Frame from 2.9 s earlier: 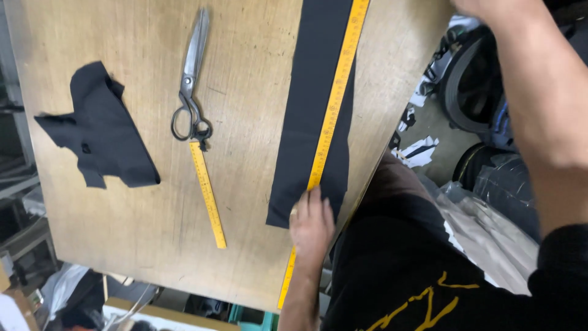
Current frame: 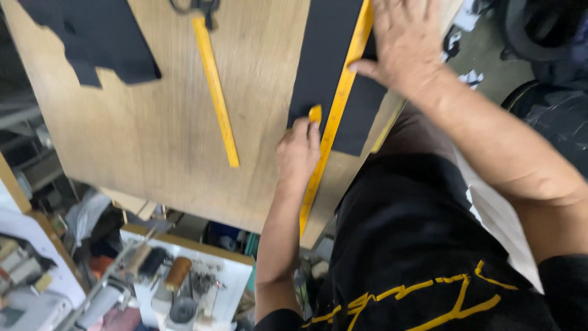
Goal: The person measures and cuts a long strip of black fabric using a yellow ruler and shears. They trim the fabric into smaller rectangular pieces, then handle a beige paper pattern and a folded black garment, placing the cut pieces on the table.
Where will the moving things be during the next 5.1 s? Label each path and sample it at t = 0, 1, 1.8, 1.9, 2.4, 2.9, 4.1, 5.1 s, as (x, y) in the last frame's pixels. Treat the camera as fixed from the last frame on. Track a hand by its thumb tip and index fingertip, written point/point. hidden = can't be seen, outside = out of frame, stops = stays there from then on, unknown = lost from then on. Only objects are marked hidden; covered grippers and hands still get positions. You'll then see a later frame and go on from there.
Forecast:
long yellow ruler: (338, 106) hidden (237, 90) (205, 86) (171, 66) stops
metal tailor's shears: (198, 6) (198, 6) (198, 6) (198, 6) (198, 6) (233, 25) (314, 172) (312, 163)
yellow tailor's chalk: (315, 114) (293, 181) (290, 176) stops
left hand: (314, 126)/(310, 124) (290, 189)/(290, 184) (255, 184)/(240, 178) (230, 176)/(216, 174) (210, 80)/(199, 68) (235, 37)/(233, 45) (309, 217)/(313, 210) (310, 204)/(315, 201)

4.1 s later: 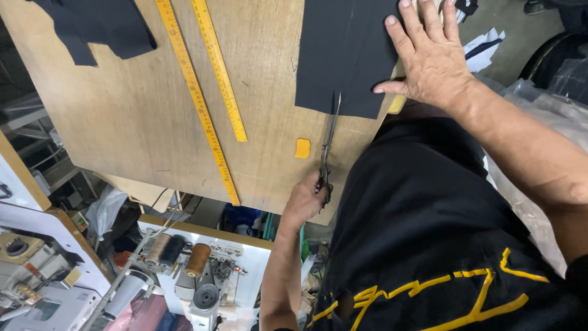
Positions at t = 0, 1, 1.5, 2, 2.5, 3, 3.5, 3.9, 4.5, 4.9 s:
metal tailor's shears: (327, 149) (330, 131) (333, 114) (338, 95) (345, 69) (349, 37) (354, 11) outside outside outside
long black fabric strip: (345, 55) (345, 55) (345, 55) (345, 55) (345, 55) (345, 55) (345, 55) (345, 55) outside outside
left hand: (328, 186)/(332, 179) (328, 172)/(334, 168) (334, 155)/(337, 151) (339, 138)/(340, 132) (346, 116)/(341, 117) (354, 89)/(351, 91) (359, 65)/(358, 67) (366, 40)/(365, 45) (359, 22)/(357, 29) outside/(359, 4)
right hand: (376, 94)/(390, 18) (378, 94)/(390, 15) (377, 93)/(391, 13) (377, 91)/(393, 11) (377, 86)/(392, 11) (379, 76)/(391, 10) (383, 60)/(389, 7) (376, 60)/(377, 13) (347, 66)/(340, 39) (345, 77)/(334, 43)

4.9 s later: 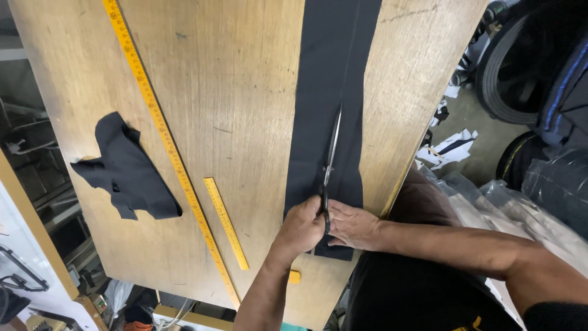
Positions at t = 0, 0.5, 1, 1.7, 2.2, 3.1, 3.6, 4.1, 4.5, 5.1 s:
metal tailor's shears: (328, 170) (333, 143) (339, 120) (349, 72) (356, 47) (318, 50) (274, 295) stops
long black fabric strip: (328, 115) (329, 112) (328, 105) (324, 110) (322, 108) (363, 130) stops
straight-edged black fabric piece: hidden hidden hidden hidden hidden (324, 106) (324, 106) (313, 161) (290, 226) (310, 185)
left hand: (330, 214)/(327, 215) (339, 194)/(339, 192) (338, 172)/(345, 165) (341, 133)/(352, 130) (346, 112)/(358, 111) (321, 122)/(322, 126) (310, 299)/(311, 304) (312, 297)/(306, 301) (308, 297)/(305, 301) (310, 287)/(304, 295)
right hand: (323, 247)/(314, 220) (325, 248)/(314, 224) (328, 235)/(311, 206) (330, 233)/(308, 208) (330, 234)/(308, 209) (333, 214)/(313, 183) unknown

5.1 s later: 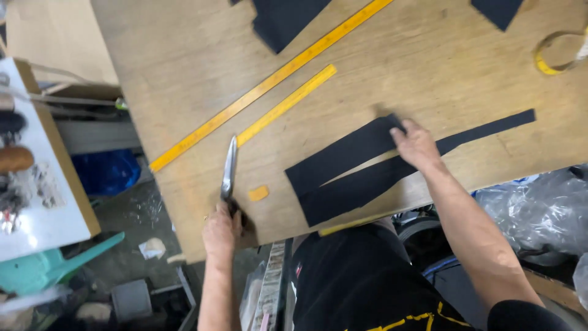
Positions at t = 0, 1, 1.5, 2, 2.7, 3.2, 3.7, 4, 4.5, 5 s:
short yellow ruler: (287, 104) (287, 104) (287, 104) (287, 104) (287, 104) (287, 104) (272, 124) (264, 135) (231, 164) (231, 167)
long black fabric strip: (390, 173) (390, 173) (386, 183) (379, 179) (368, 173) (371, 169) (370, 169) (369, 170) (364, 171) (382, 164)
left hand: (241, 215)/(227, 215) (271, 122)/(260, 102) (326, 216)/(320, 195) (256, 213)/(243, 198) (238, 224)/(228, 217) (237, 224)/(229, 218) (255, 154)/(248, 141) (260, 138)/(254, 139) (236, 189)/(223, 184) (225, 196)/(211, 187)

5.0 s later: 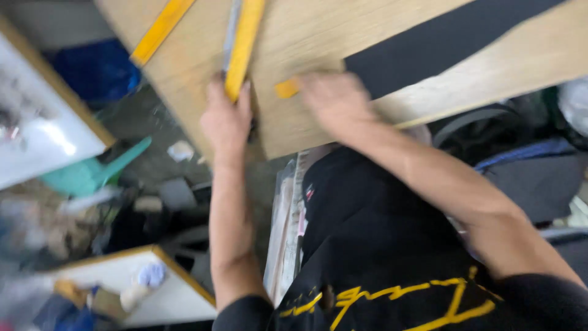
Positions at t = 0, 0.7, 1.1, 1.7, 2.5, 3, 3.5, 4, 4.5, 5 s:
short yellow ruler: (244, 44) (372, 58) (374, 55) (382, 52) (379, 23) outside (332, 26) stops
metal tailor's shears: (230, 41) (230, 41) (230, 41) (230, 41) (230, 41) (230, 41) (230, 41) (251, 93) (447, 144) (508, 97)
yellow tailor's chalk: (287, 88) (443, 70) (458, 46) (465, 33) (453, 33) (460, 30) hidden hidden hidden outside
left hand: (243, 89)/(222, 77) (306, 90)/(314, 74) (307, 85)/(312, 66) (309, 87)/(321, 65) (322, 85)/(322, 74) (443, 25)/(418, 29) (283, 76)/(268, 62) (259, 136)/(251, 137) (410, 186)/(393, 178) (487, 166)/(475, 153)
right hand: (306, 93)/(303, 88) (445, 78)/(441, 72) (464, 49)/(462, 49) (473, 40)/(471, 37) (454, 42)/(464, 41) (460, 39)/(470, 48) unknown

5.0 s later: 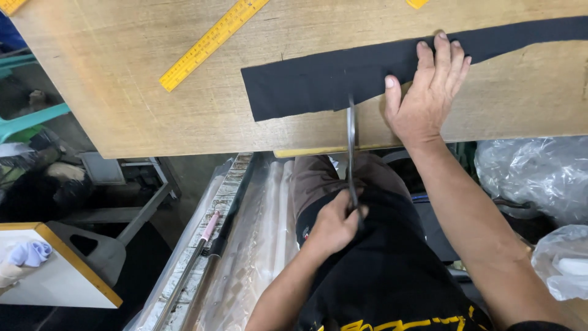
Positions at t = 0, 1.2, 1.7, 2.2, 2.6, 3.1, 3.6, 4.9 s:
metal tailor's shears: (351, 147) (351, 138) (352, 136) (350, 121) (321, 143) (252, 151) (237, 112) (276, 134)
long black fabric strip: (390, 63) (390, 63) (390, 63) (399, 61) (519, 37) (412, 186) hidden hidden
small black fabric rectangle: hidden hidden hidden hidden (299, 79) (299, 79) (331, 64) (367, 94)
left hand: (360, 207)/(358, 191) (362, 185)/(363, 171) (361, 182)/(366, 172) (358, 168)/(365, 165) (332, 213)/(333, 206) (280, 197)/(277, 179) (240, 165)/(241, 158) (260, 176)/(265, 165)
right hand: (391, 76)/(420, 43) (383, 77)/(420, 42) (374, 80)/(421, 42) (380, 79)/(426, 41) (493, 64)/(570, 22) (437, 184)/(439, 175) (355, 104)/(354, 73) (356, 127)/(412, 79)

